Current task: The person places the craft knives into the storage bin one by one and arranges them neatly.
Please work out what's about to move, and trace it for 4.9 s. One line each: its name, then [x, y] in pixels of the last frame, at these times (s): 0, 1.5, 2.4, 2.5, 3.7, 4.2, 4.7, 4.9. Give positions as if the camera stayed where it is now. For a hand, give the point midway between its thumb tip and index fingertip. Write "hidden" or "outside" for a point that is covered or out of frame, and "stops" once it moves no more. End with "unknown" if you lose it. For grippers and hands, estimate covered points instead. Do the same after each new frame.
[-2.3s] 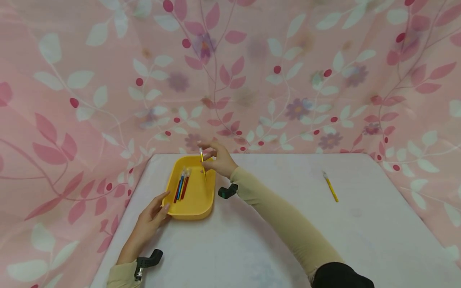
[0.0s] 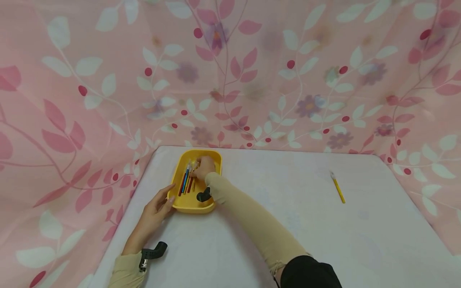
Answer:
right hand: [191, 167] [203, 152] [256, 154] [264, 155] [326, 169] [334, 173] [332, 181] [331, 181]

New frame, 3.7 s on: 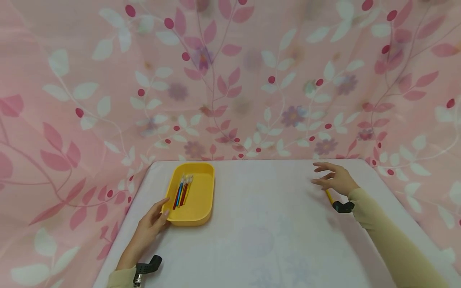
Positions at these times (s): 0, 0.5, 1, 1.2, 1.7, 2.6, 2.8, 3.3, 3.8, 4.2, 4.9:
yellow craft knife: [328, 194] [328, 194] [325, 193] [325, 193] [323, 192] [324, 192] [324, 192] [322, 188] [313, 180] [301, 176] [276, 170]
right hand: [312, 173] [321, 177] [320, 184] [319, 185] [317, 185] [318, 186] [318, 186] [317, 180] [307, 172] [296, 167] [271, 158]

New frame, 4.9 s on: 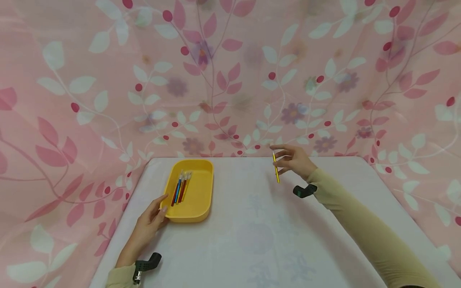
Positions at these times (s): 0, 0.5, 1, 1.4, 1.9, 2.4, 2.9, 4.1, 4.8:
yellow craft knife: [276, 167] [255, 163] [233, 163] [217, 161] [200, 165] [189, 173] [185, 180] [181, 190] [181, 190]
right hand: [271, 156] [250, 152] [227, 151] [211, 150] [194, 155] [183, 162] [180, 169] [177, 179] [178, 181]

